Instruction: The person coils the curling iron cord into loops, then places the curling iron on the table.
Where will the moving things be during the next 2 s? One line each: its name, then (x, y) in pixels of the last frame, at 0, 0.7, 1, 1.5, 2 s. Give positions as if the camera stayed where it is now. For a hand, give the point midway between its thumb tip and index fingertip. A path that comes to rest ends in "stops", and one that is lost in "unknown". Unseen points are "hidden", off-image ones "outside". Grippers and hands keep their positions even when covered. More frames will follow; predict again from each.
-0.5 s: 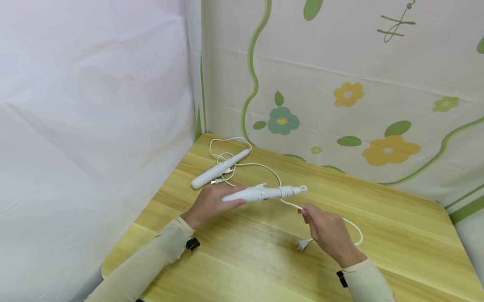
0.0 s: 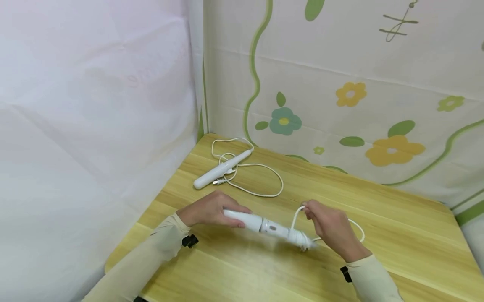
white curling iron with metal band and cord: (268, 227) (282, 241) (283, 241) (280, 244) (287, 251)
left hand: (247, 225) (257, 230) (260, 233) (257, 240) (266, 246)
right hand: (306, 213) (299, 200) (296, 194) (298, 187) (298, 183)

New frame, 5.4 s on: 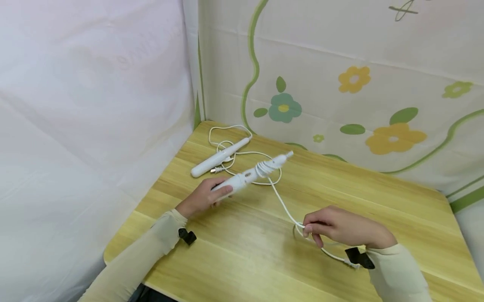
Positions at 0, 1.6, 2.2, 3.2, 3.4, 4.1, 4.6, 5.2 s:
white curling iron with metal band and cord: (250, 175) (268, 234) (269, 199) (267, 192) (269, 210) (272, 235) (276, 208) (262, 166)
left hand: (234, 188) (249, 231) (244, 202) (249, 196) (251, 210) (250, 228) (253, 208) (244, 178)
right hand: (310, 237) (305, 184) unknown

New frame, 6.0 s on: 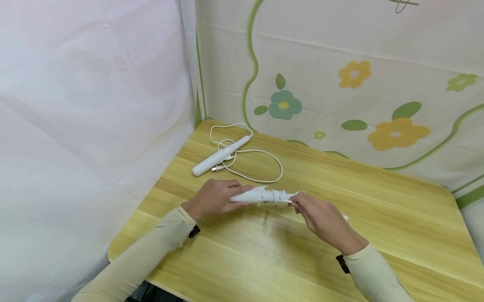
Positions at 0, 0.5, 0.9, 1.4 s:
white curling iron with metal band and cord: (266, 195) (274, 228) (280, 223) (280, 209)
left hand: (248, 199) (254, 225) (258, 222) (258, 211)
right hand: (293, 208) (293, 206) (291, 212) (292, 221)

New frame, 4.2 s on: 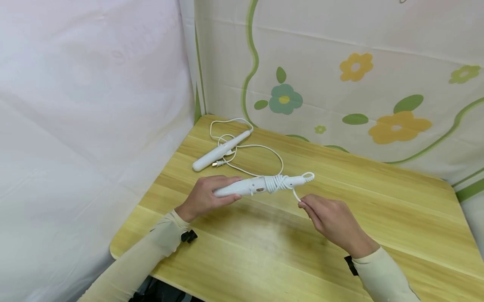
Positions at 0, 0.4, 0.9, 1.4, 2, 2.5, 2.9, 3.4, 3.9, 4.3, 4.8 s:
white curling iron with metal band and cord: (262, 185) (263, 191) (261, 193) (258, 193) (264, 205) (263, 186) (261, 192) (262, 206) (262, 213) (267, 202) (275, 200)
left hand: (239, 190) (243, 196) (241, 196) (240, 198) (240, 207) (242, 192) (241, 197) (240, 209) (240, 211) (246, 204) (255, 201)

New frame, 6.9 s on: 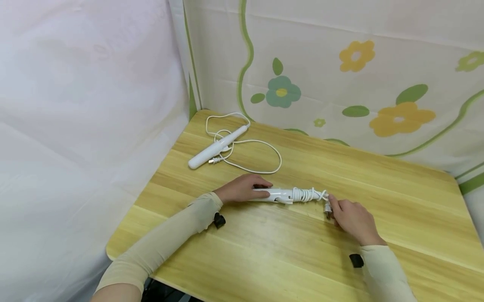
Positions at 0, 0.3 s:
right hand: (334, 210) (344, 207)

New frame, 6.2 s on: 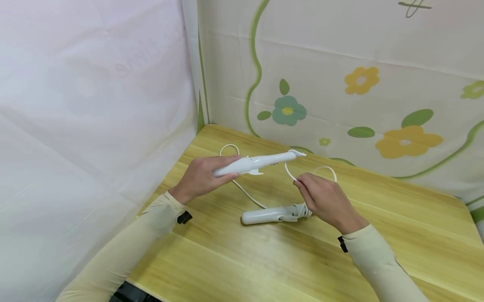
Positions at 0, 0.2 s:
slim white curling iron with cord: (255, 163) (256, 173)

